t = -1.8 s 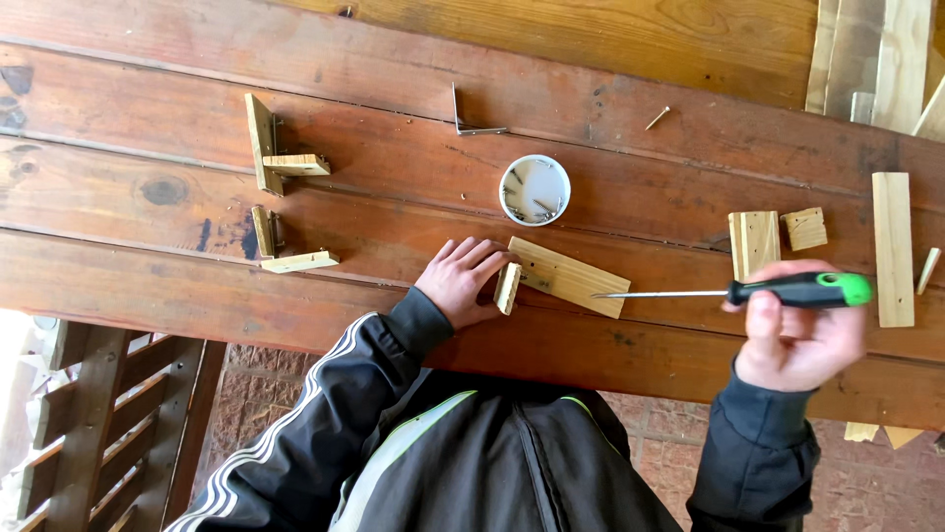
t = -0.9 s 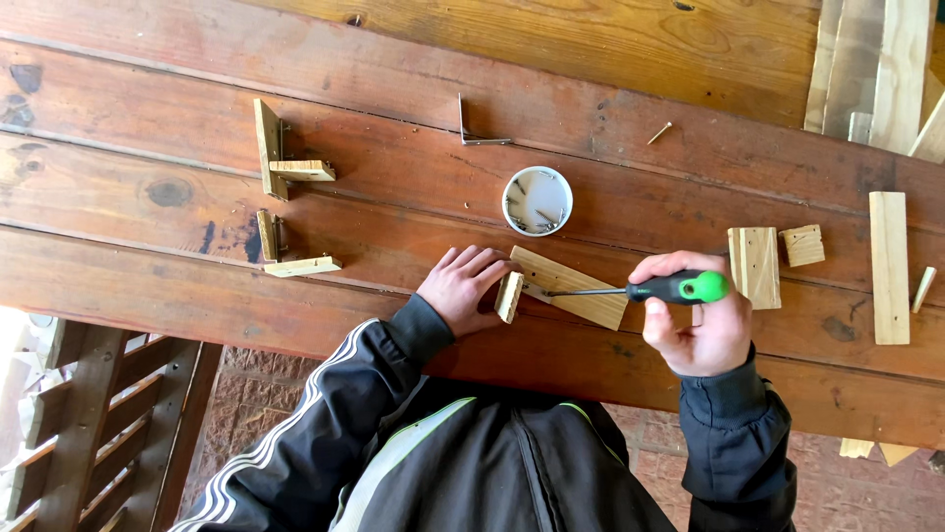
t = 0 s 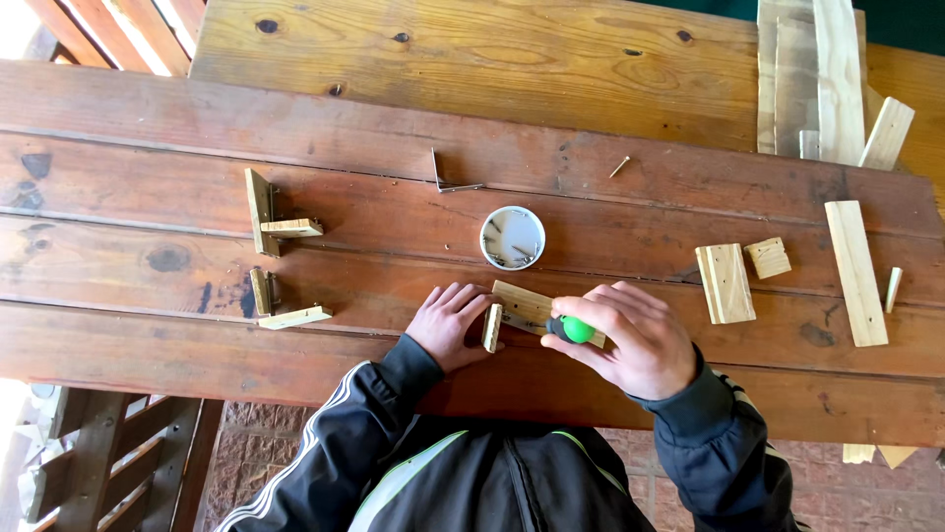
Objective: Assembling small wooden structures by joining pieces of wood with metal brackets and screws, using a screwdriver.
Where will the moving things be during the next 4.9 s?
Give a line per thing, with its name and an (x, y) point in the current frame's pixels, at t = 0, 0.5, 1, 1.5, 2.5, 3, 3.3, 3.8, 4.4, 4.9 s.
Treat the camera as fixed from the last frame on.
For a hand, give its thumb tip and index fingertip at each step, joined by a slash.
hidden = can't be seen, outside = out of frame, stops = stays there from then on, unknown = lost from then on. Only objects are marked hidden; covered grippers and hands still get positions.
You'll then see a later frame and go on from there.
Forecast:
screwdriver with black and green handle: (564, 327) (555, 325) (564, 322) (585, 323) (581, 323) (583, 321) (588, 326) (579, 320) (580, 328) (592, 315)
right hand: (555, 341)/(555, 302) (554, 339)/(545, 307) (568, 339)/(553, 314) (581, 337)/(596, 312) (599, 352)/(594, 302) (608, 343)/(599, 303) (590, 343)/(616, 311) (582, 334)/(583, 306) (580, 340)/(612, 315) (595, 318)/(624, 292)

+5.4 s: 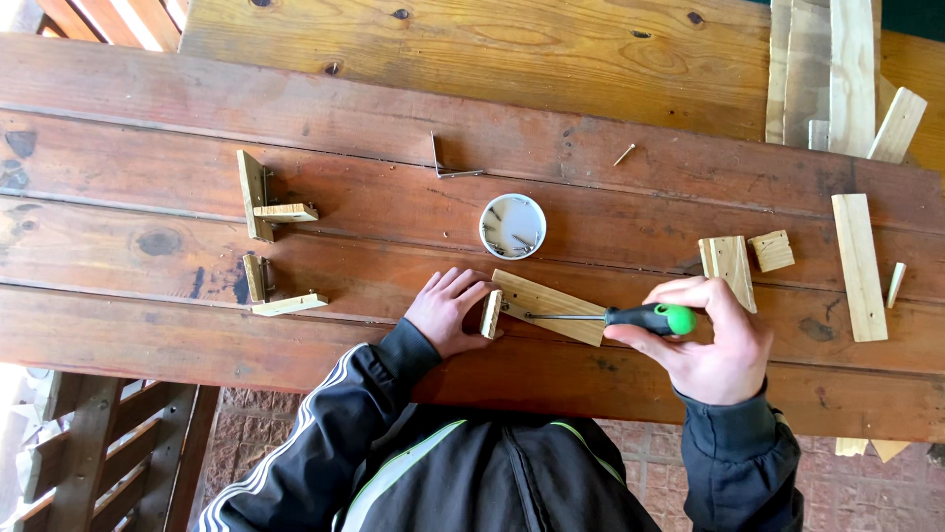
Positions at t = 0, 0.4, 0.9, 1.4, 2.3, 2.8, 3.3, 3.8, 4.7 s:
screwdriver with black and green handle: (614, 316) (593, 314) (620, 318) (669, 259) (640, 267) (640, 267) (640, 267) (640, 267) hidden
L-shaped assembly of a long and a short wooden board with metal bracket: (532, 307) (532, 307) (532, 308) (533, 309) (524, 307) (463, 272) (404, 183) (387, 173) (370, 160)
left hand: (488, 339)/(493, 291) (490, 339)/(494, 291) (497, 337)/(493, 288) (496, 337)/(495, 294) (492, 337)/(488, 296) (442, 299)/(423, 240) (396, 262)/(367, 199) (382, 225)/(355, 187) (376, 209)/(342, 179)
right hand: (616, 321)/(665, 305) (590, 326)/(606, 293) (657, 324)/(673, 298) (687, 285)/(713, 282) (550, 329)/(555, 292) (505, 286)/(504, 260) (447, 196)/(439, 170) (429, 175)/(419, 157) (414, 159)/(404, 140)

